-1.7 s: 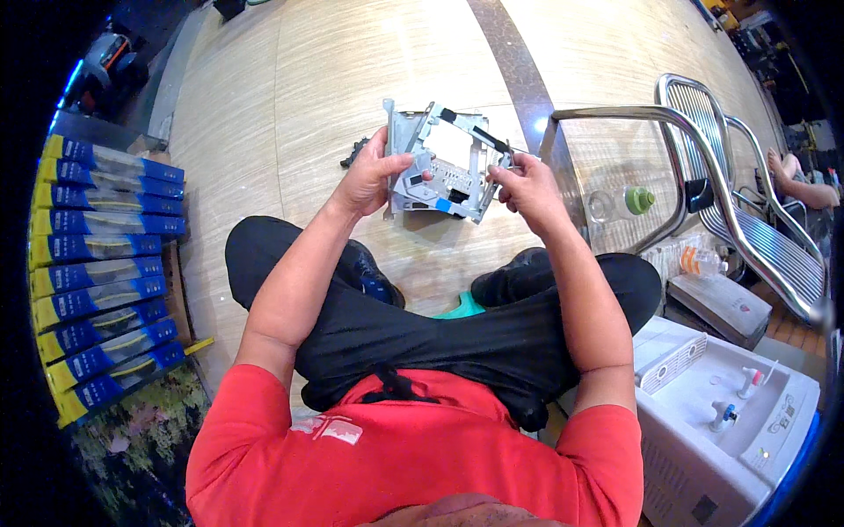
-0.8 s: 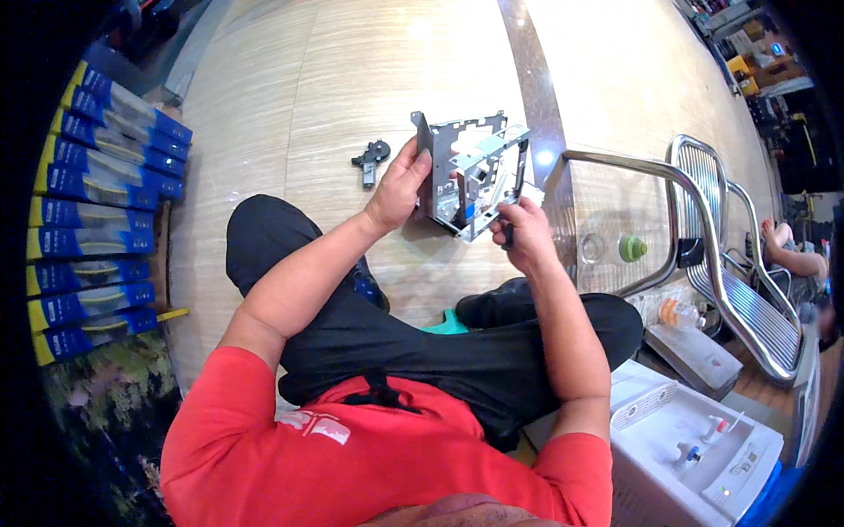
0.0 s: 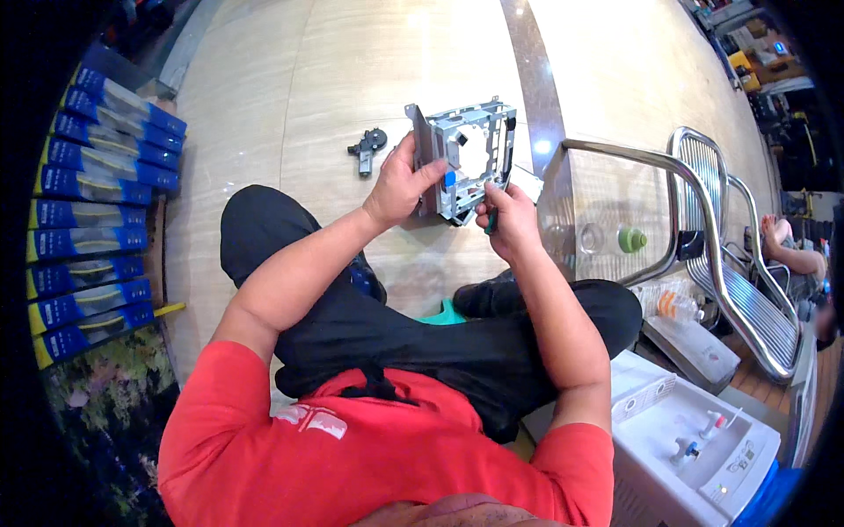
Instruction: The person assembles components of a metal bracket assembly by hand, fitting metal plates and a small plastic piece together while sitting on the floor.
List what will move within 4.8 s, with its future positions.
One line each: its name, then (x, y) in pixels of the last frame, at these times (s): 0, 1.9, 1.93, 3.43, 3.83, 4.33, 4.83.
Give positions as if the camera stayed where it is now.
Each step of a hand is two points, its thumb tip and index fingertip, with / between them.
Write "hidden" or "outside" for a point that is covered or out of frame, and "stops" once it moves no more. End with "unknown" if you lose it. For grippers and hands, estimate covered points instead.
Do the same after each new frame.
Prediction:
gray metal chassis bracket: (451, 155) (453, 187) (452, 187) (458, 176) (455, 173) (466, 169) (465, 167)
metal inner frame with blue tape: (475, 162) (495, 220) (493, 224) (506, 179) (484, 173) stops
left hand: (440, 159)/(441, 137) (443, 153)/(464, 162) (445, 155)/(465, 164) (451, 171)/(454, 149) (453, 173)/(454, 148) (458, 182)/(455, 147) (459, 188)/(456, 151)
right hand: (488, 184)/(487, 186) (517, 189)/(508, 171) (509, 194)/(498, 175) (531, 192)/(541, 195) (509, 187)/(521, 189) (515, 187)/(527, 182) (507, 188)/(522, 183)

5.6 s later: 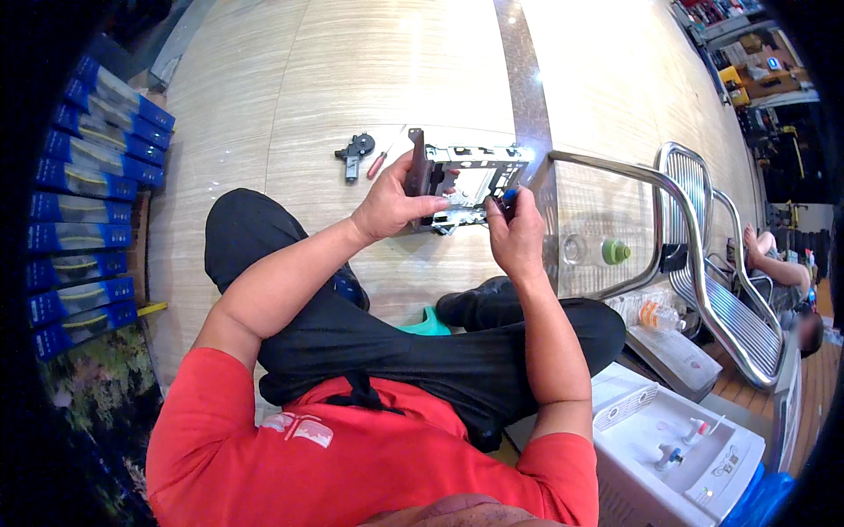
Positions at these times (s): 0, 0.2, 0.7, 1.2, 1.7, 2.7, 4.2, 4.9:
gray metal chassis bracket: (456, 182) (454, 180) (441, 203) (438, 207) (435, 206) (434, 200) (442, 194) (455, 196)
metal inner frame with blue tape: (475, 186) (474, 184) (450, 200) (444, 200) (440, 201) (441, 197) (447, 186) (459, 192)
left hand: (446, 203)/(449, 164) (443, 201)/(447, 166) (431, 165)/(438, 174) (421, 161)/(434, 175) (417, 162)/(430, 175) (416, 156)/(430, 165) (393, 136)/(432, 152) (416, 174)/(440, 165)
right hand: (492, 202)/(507, 197) (490, 204)/(506, 198) (482, 202)/(482, 205) (472, 205)/(467, 211) (472, 205)/(464, 213) (470, 206)/(479, 196) (486, 202)/(489, 190) (490, 205)/(493, 181)

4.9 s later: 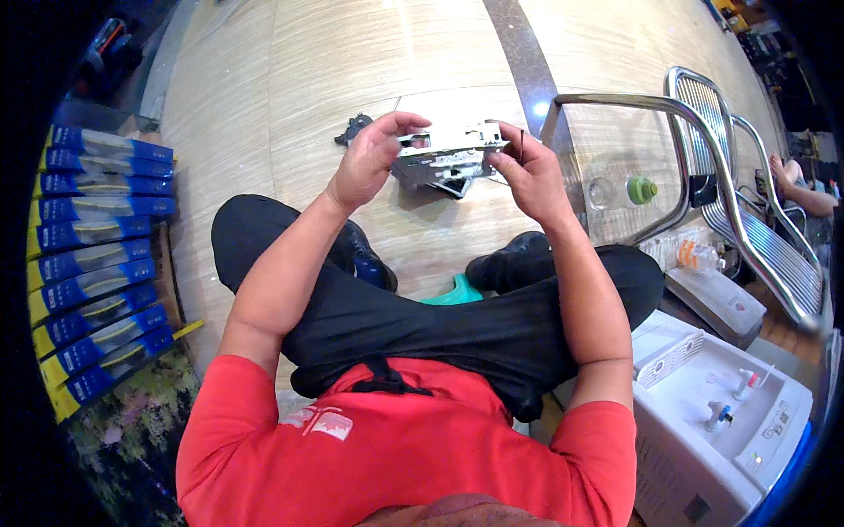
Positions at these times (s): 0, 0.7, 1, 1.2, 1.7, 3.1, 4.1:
gray metal chassis bracket: (448, 153) (448, 150) (449, 146) (454, 163) (438, 217) (441, 192) (444, 178)
metal inner frame with blue tape: (452, 148) (453, 139) (451, 135) (458, 157) (449, 203) (446, 189) hidden
small green-handled screwdriver: (521, 148) hidden hidden hidden hidden (514, 169) hidden
left hand: (398, 138)/(426, 124) (414, 181)/(430, 156) (415, 183)/(431, 160) (416, 170)/(430, 146) (418, 172)/(437, 163) (435, 172)/(444, 168) (443, 203)/(445, 163)
right hand: (490, 156)/(488, 130) (503, 176)/(496, 140) (505, 174)/(495, 139) (501, 171)/(497, 137) (485, 169)/(488, 168) (479, 179)/(482, 174) (467, 188)/(475, 178)

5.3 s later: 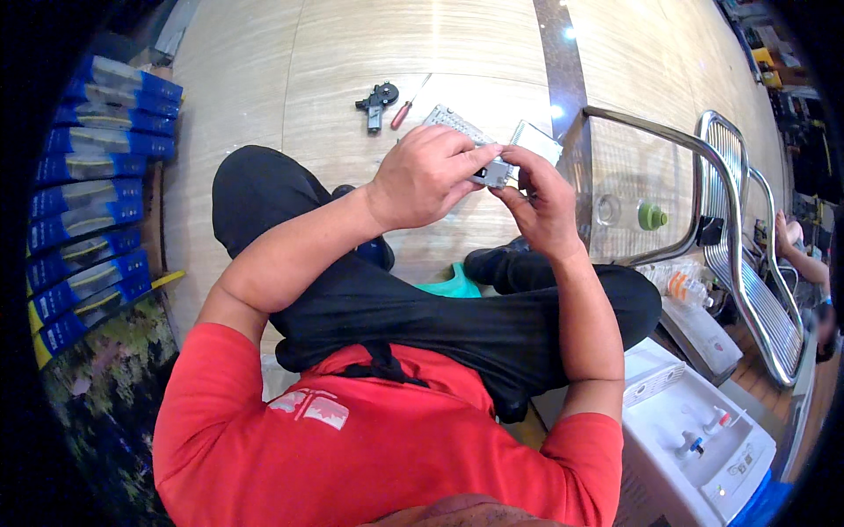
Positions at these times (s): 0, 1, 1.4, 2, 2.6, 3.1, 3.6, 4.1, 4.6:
gray metal chassis bracket: (491, 173) (478, 185) (478, 197) (479, 203) (479, 153) (494, 164) (499, 167) (489, 165) (471, 165)
metal inner frame with blue tape: hidden hidden hidden hidden (485, 144) (498, 153) (504, 158) (493, 159) hidden
left hand: (471, 183)/(498, 147) (475, 181)/(494, 139) (475, 181)/(496, 144) (480, 174)/(500, 148) (441, 100)/(459, 86) (447, 108)/(469, 97) (448, 109)/(468, 104) (445, 106)/(463, 111) (453, 130)/(466, 146)
right hand: (497, 188)/(505, 154) (496, 182)/(502, 174) (496, 181)/(504, 177) (499, 175)/(514, 161) (534, 171)/(536, 147) (528, 178)/(540, 154) (535, 172)/(548, 158) (543, 162)/(542, 145) (528, 170)/(521, 149)

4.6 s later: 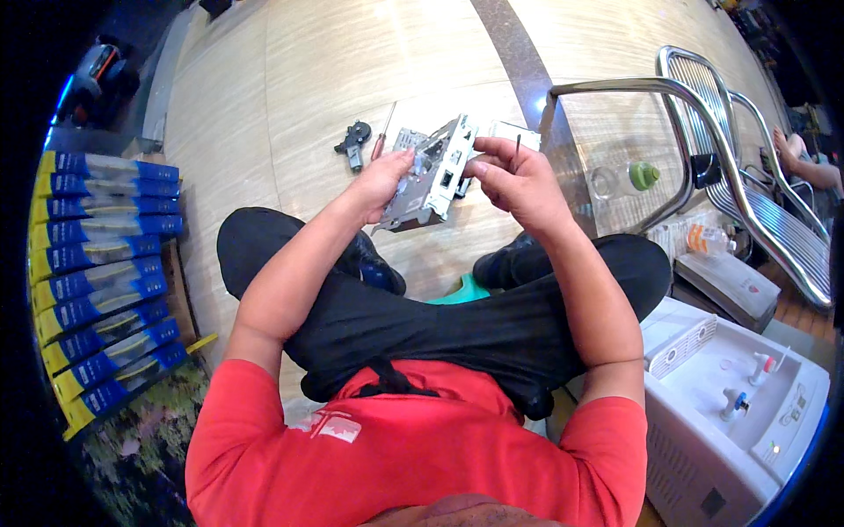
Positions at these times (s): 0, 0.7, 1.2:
gray metal chassis bracket: (430, 177) (433, 205) (419, 214)
left hand: (410, 149)/(428, 160) (436, 179)/(449, 192) (432, 168)/(440, 177)
right hand: (473, 163)/(466, 147) (464, 205)/(461, 165) (461, 227)/(442, 201)

